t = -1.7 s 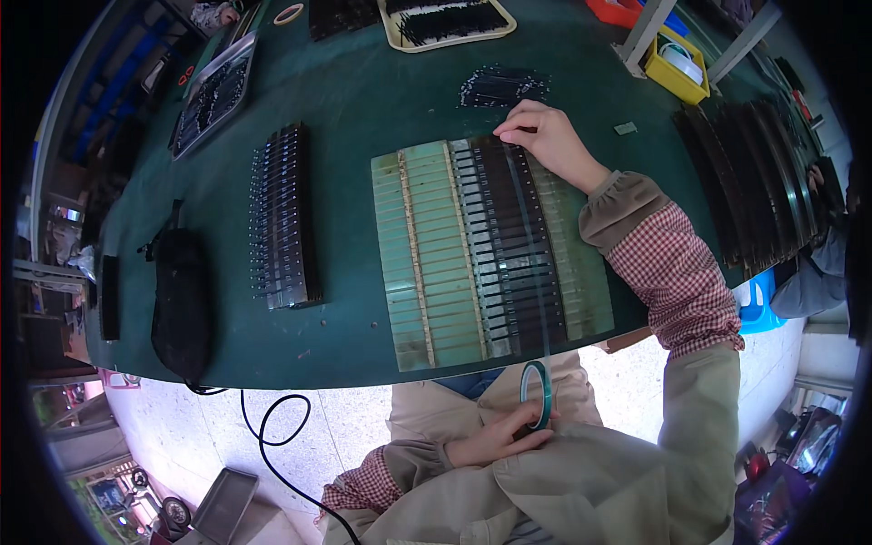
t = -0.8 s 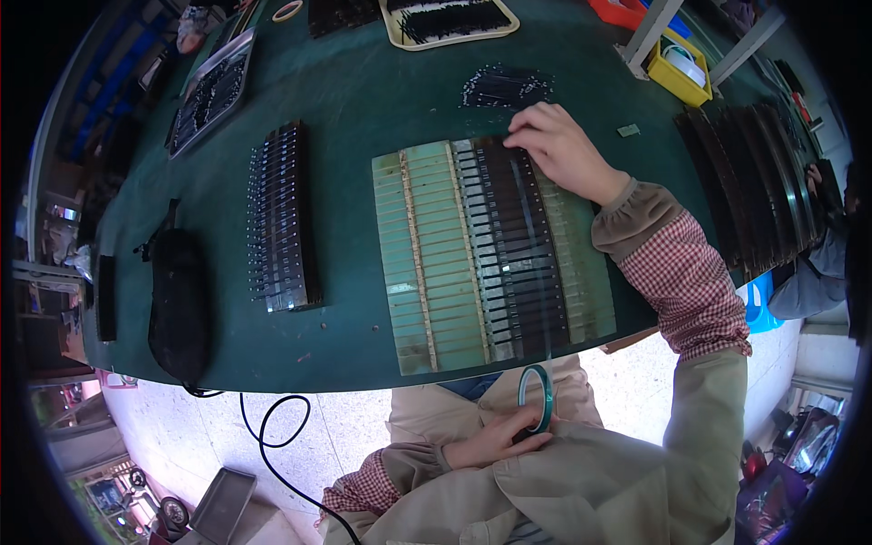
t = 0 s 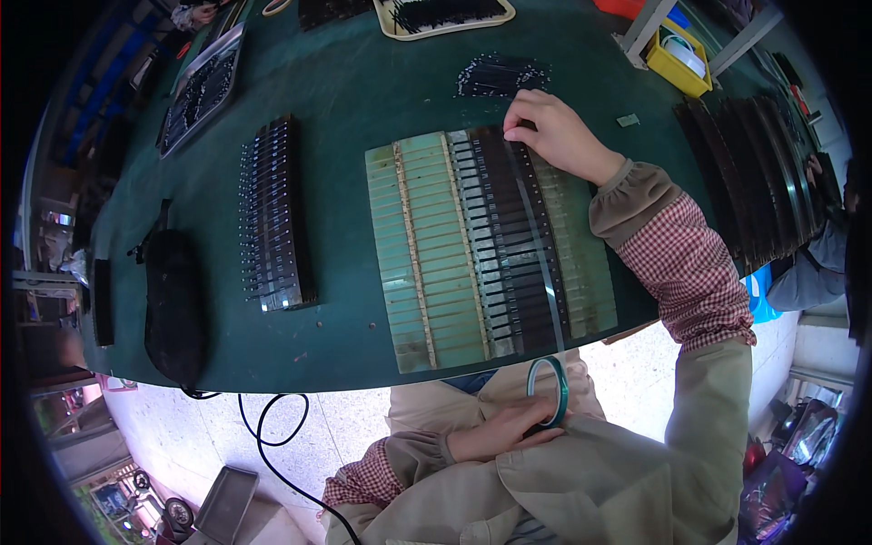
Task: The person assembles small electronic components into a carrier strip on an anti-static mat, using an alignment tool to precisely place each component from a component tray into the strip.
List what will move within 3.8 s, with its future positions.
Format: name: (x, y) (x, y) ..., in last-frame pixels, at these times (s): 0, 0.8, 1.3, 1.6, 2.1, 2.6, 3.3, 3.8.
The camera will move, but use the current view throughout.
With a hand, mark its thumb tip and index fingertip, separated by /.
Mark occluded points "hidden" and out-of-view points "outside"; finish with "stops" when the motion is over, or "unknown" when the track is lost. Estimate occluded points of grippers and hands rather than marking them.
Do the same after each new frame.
right hand: (512, 134)/(517, 126) (513, 135)/(512, 125) (544, 162)/(506, 146) (555, 170)/(513, 146) (547, 189)/(508, 168) (556, 207)/(517, 179) (554, 229)/(520, 203) (564, 238)/(528, 207)

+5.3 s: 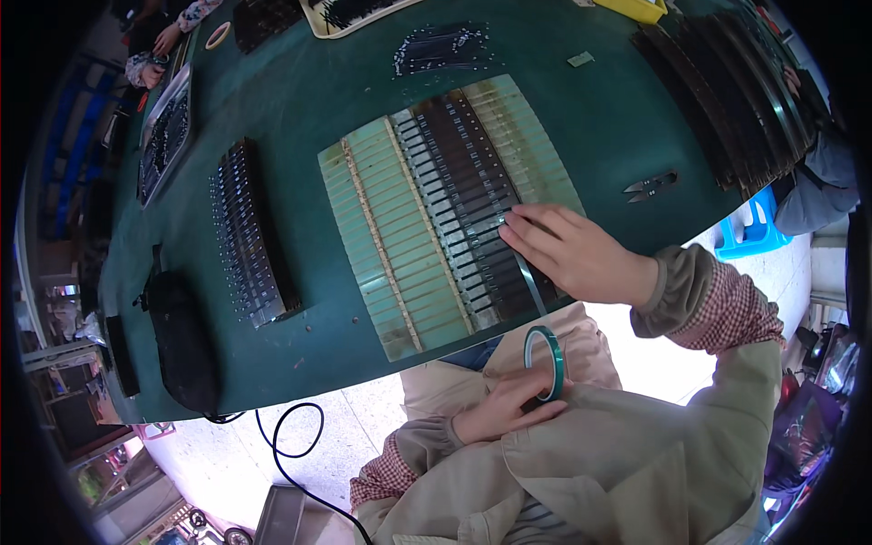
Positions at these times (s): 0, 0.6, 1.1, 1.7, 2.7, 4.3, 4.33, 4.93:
green tape roll: (544, 364) (540, 364) (542, 363) (538, 364) (531, 350) (406, 376) (410, 374) (394, 375)
left hand: (560, 409)/(566, 384) (560, 408)/(566, 384) (560, 403)/(565, 382) (558, 404)/(562, 384) (536, 325)/(545, 340) (368, 362)/(377, 365) (368, 360)/(376, 363) (513, 370)/(517, 346)
right hand: (547, 255)/(505, 233) (557, 266)/(525, 239) (561, 281)/(530, 255) (563, 308)/(532, 285) (650, 192)/(645, 172) (629, 174)/(615, 143) (622, 174)/(606, 142) (468, 102)/(432, 87)

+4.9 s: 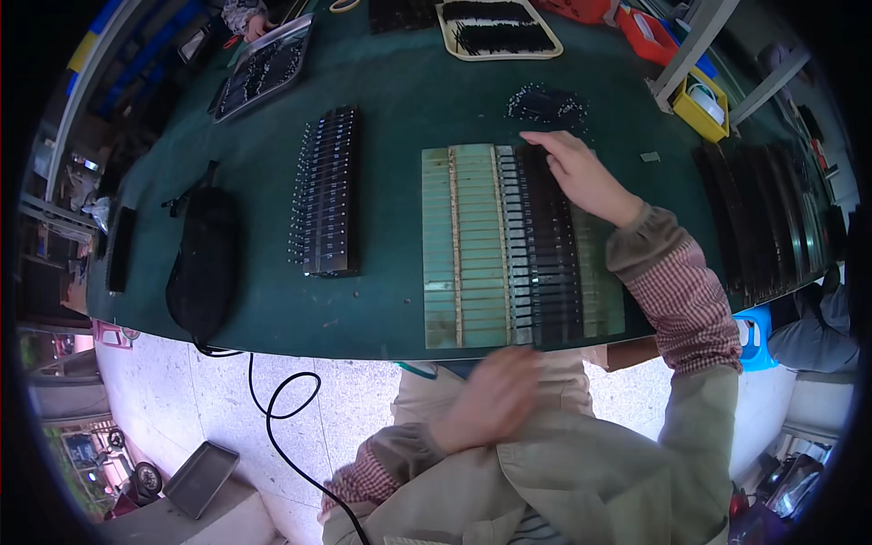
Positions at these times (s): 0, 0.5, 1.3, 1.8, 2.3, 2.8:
dark carrier strip with components: (546, 243) (541, 247) (470, 197) (331, 187) (323, 184) (323, 184)
right hand: (555, 158)/(532, 135) (502, 126)/(514, 125) (492, 67)/(476, 71) (358, 99)/(345, 96) (360, 104)/(347, 92) unknown

